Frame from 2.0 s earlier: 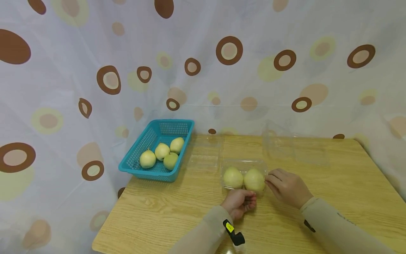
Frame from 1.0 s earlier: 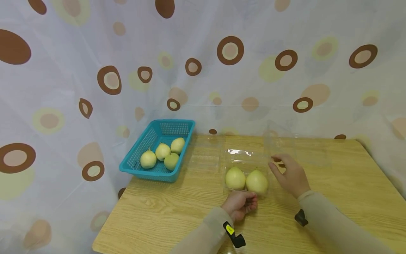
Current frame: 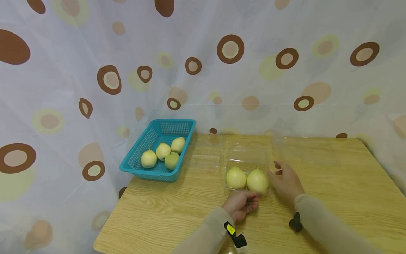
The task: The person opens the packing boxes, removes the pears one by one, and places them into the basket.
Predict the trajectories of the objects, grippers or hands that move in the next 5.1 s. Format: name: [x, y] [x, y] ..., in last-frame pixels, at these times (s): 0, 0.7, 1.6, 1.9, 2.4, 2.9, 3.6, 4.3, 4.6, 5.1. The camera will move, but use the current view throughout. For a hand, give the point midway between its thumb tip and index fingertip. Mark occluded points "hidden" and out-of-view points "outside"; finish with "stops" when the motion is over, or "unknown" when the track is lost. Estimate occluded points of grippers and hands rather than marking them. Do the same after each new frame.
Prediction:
left hand: [261, 192] [261, 191] [258, 192] [252, 186] [243, 165] [242, 170] [241, 176] stops
right hand: [273, 164] [270, 171] [270, 170] [271, 170] [271, 171] [272, 172] [270, 175] stops

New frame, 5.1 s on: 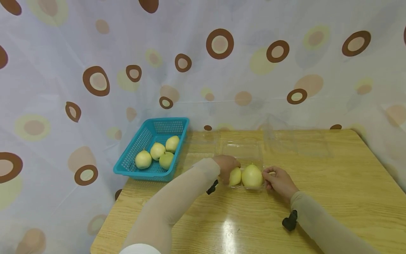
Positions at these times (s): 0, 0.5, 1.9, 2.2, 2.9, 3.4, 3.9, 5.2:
yellow-green pear: [234, 176] [234, 170] [196, 145] [185, 141] [158, 144] [153, 151] [153, 152] [154, 154]
left hand: [237, 173] [237, 169] [205, 145] [194, 141] [167, 142] [161, 150] stops

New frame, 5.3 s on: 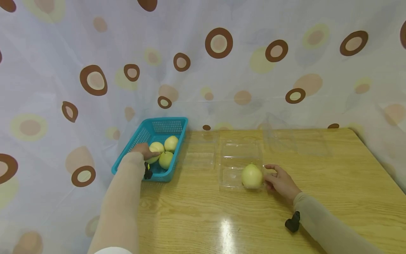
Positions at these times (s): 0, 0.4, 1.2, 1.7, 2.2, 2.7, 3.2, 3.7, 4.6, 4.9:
left hand: [160, 152] [159, 154] [162, 147] [171, 139] [202, 140] [237, 158] [254, 166] [256, 173] stops

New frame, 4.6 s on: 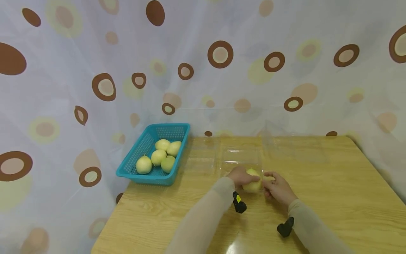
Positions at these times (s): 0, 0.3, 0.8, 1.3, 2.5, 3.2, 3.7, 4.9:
clear plastic clamshell box: [241, 165] [241, 165] [241, 165] [242, 165] [245, 176] [243, 171] stops
large yellow-green pear: [252, 181] [252, 180] [252, 180] [252, 181] [235, 165] [192, 140] [167, 144] [154, 157]
left hand: [256, 176] [256, 176] [256, 176] [255, 176] [240, 160] [197, 136] [174, 138] [161, 150]

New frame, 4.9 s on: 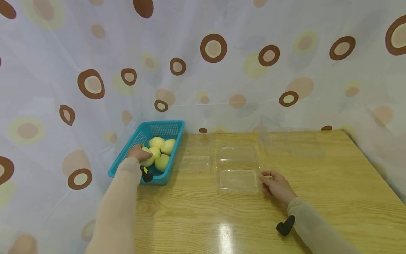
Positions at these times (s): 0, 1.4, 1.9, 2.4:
large yellow-green pear: [147, 157] hidden [145, 171] [145, 171]
left hand: [154, 149] [188, 141] [230, 165] [229, 178]

